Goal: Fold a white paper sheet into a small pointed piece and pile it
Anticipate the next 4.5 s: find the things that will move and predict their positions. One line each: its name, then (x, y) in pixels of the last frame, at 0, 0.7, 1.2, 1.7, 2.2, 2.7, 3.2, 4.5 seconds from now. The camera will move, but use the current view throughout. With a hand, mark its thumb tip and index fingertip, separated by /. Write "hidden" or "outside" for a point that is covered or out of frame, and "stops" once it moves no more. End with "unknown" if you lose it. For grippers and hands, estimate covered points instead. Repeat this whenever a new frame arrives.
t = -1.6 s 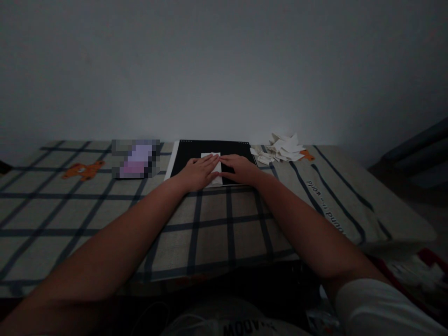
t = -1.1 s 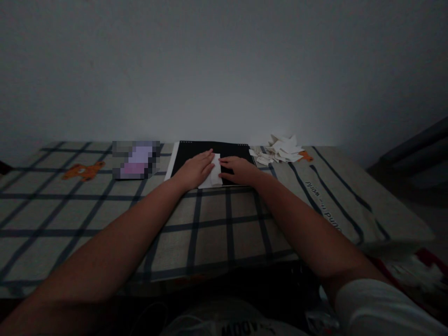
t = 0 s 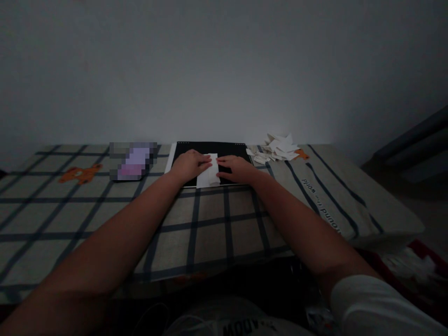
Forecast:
left hand: (210, 164)/(211, 160) (211, 163)/(210, 159) (210, 162)/(210, 156) (212, 165)/(212, 163) (212, 166)/(213, 163) (209, 170)/(213, 163) (212, 170)/(215, 166) (209, 179)/(214, 165)
right hand: (218, 175)/(216, 164) (217, 171)/(216, 171) (218, 171)/(215, 170) (219, 166)/(215, 163) (219, 167)/(215, 166) (218, 169)/(215, 166) (219, 169)/(213, 160) (216, 175)/(214, 164)

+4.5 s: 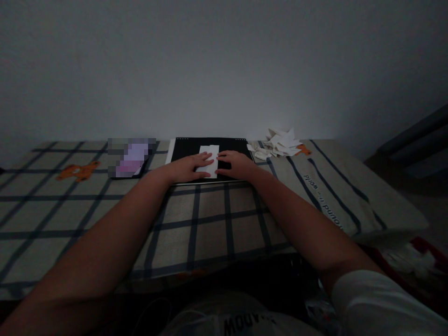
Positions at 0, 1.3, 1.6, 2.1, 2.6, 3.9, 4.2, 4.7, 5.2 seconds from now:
white paper sheet: (209, 162) (209, 164) (209, 165) (209, 163) (208, 167) (216, 154) (214, 154) (213, 158) (214, 159)
left hand: (209, 176)/(214, 161) (212, 172)/(208, 152) (208, 157)/(207, 153) (213, 177)/(208, 151) (209, 168)/(204, 158) (209, 167)/(211, 162) (210, 169)/(211, 162) (205, 160)/(208, 157) (206, 165)/(209, 157)
right hand: (216, 172)/(213, 161) (218, 174)/(211, 164) (218, 174)/(211, 164) (219, 174)/(211, 164) (215, 178)/(214, 169) (230, 159)/(231, 158) (231, 160)/(224, 154) (230, 165)/(218, 161) (228, 171)/(216, 167)

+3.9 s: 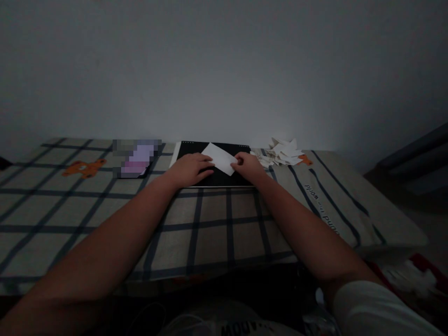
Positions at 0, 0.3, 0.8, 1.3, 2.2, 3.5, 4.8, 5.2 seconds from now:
white paper sheet: (220, 159) (218, 159) (217, 163) (217, 163) (221, 172) stops
right hand: (234, 165)/(234, 163) (234, 166)/(228, 159) (233, 171)/(222, 166) (231, 176)/(219, 172) (221, 175)/(215, 165) stops

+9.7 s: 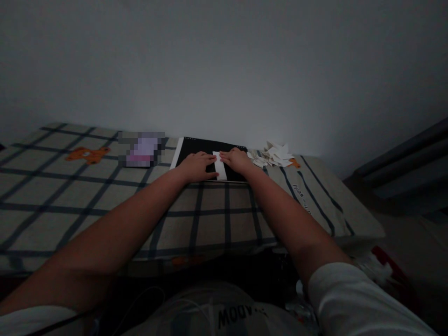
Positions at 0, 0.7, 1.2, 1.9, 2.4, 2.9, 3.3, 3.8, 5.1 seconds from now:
white paper sheet: (220, 166) (220, 167) (219, 166) (219, 164) (217, 158) (216, 156) (215, 159) (215, 159) (219, 155)
left hand: (217, 174)/(217, 160) (218, 174)/(216, 159) (218, 174)/(218, 159) (218, 174)/(217, 159) (215, 156)/(214, 158) (219, 161)/(217, 154) (215, 158)/(213, 148) (215, 159)/(210, 151) (217, 153)/(215, 150)
right hand: (221, 160)/(219, 155) (227, 178)/(223, 173) (221, 169)/(221, 167) (220, 164)/(220, 147) (220, 158)/(219, 146) (218, 158)/(216, 153) (218, 158)/(219, 155) (219, 157)/(222, 159) (218, 156)/(219, 152)

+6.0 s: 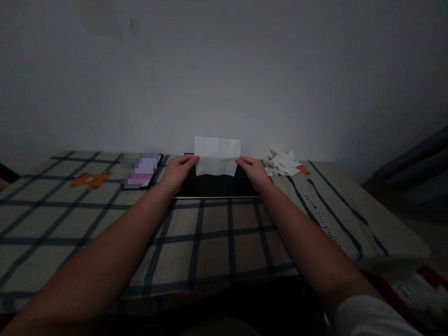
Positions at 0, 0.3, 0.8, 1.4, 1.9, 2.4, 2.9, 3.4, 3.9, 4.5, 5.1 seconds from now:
white paper sheet: (217, 156) (218, 153) (219, 156) (214, 184) (220, 182) (222, 184) (223, 184) (222, 183) (221, 183) (220, 181) (221, 175)
left hand: (200, 158)/(199, 160) (203, 159)/(201, 163) (206, 163)/(202, 169) (217, 175)/(216, 175) (217, 174)/(216, 166) (219, 175)/(214, 175) (218, 176)/(218, 171) (220, 174)/(215, 176) (219, 174)/(213, 175) (216, 173)/(211, 172) (216, 170)/(214, 171)
right hand: (235, 160)/(234, 160) (235, 157)/(235, 162) (234, 158)/(240, 161) (227, 175)/(224, 161) (223, 168)/(224, 169) (223, 168)/(226, 171) (224, 168)/(229, 172) (223, 167)/(226, 171) (226, 165)/(229, 169) (225, 162)/(227, 169) (226, 168)/(229, 173)

